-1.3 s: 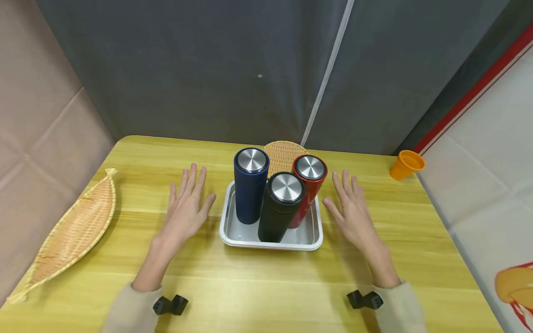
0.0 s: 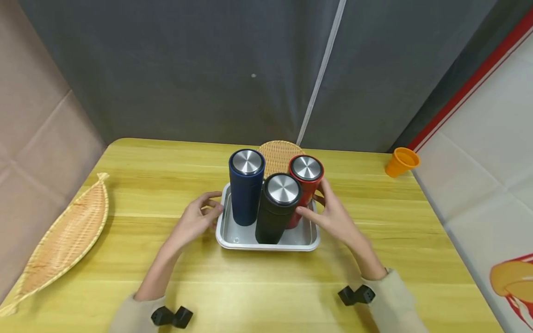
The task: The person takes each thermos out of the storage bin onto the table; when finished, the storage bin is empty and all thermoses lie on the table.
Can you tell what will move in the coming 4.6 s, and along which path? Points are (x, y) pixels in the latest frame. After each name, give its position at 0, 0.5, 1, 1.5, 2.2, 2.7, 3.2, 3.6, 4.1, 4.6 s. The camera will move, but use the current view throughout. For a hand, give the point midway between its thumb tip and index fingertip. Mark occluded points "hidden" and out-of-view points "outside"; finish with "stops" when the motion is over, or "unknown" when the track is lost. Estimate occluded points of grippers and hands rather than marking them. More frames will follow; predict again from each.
red thermos: (305, 188) (305, 188) (310, 180) (313, 173) (336, 145) (345, 149) (336, 160) stops
right hand: (304, 190) (301, 191) (307, 182) (313, 172) (339, 138) (348, 145) (341, 154) (340, 155) (340, 156) (342, 159)

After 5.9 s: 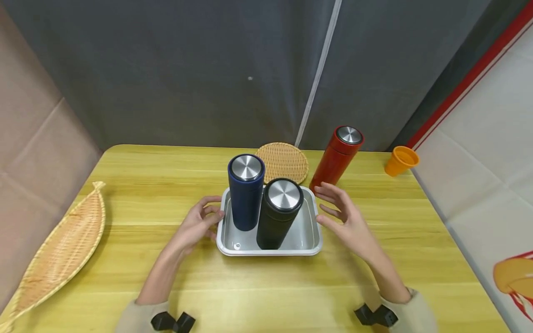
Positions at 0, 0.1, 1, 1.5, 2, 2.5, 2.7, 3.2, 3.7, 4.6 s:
black thermos: (278, 216) (278, 216) (277, 215) (275, 215) (279, 215) (288, 207) (291, 203) (294, 196) (329, 176) (369, 168)
right hand: (320, 201) (310, 207) (278, 217) (276, 215) (279, 214) (289, 207) (292, 201) (295, 195) (328, 179) (371, 170)

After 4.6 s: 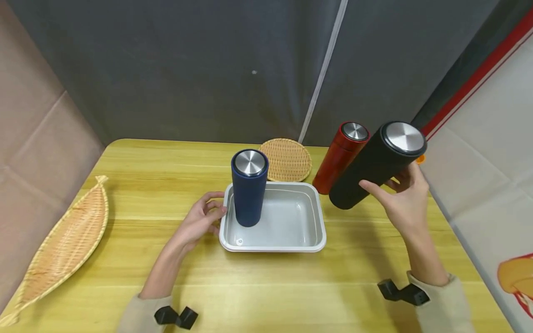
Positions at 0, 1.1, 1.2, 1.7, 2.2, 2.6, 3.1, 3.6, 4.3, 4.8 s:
right hand: (376, 167) (380, 157) (379, 157) (375, 154) (371, 155) (373, 160) (374, 170) (375, 179) (343, 192) (307, 198)

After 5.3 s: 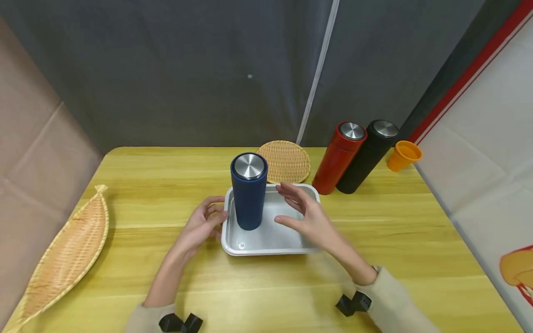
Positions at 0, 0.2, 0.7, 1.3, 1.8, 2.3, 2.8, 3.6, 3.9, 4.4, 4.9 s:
blue thermos: (249, 191) (249, 191) (249, 191) (249, 192) (249, 192) (254, 192) (260, 188) (282, 179) (294, 175) (315, 168) (337, 163)
right hand: (278, 202) (269, 200) (257, 193) (249, 192) (249, 192) (254, 191) (259, 189) (281, 181) (293, 176) (315, 170) (339, 163)

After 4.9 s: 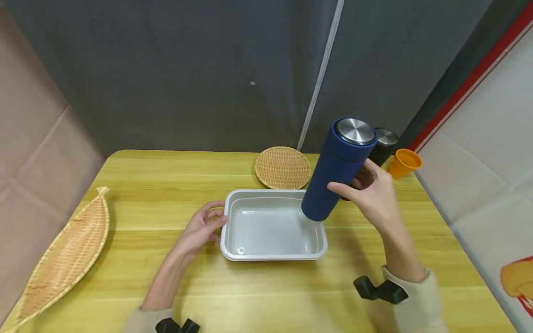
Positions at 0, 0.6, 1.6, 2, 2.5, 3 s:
blue thermos: (336, 169) (374, 168) (403, 176) (403, 170) (398, 166) (396, 166)
right hand: (338, 169) (374, 170) (405, 175) (406, 167) (400, 163) (397, 162)

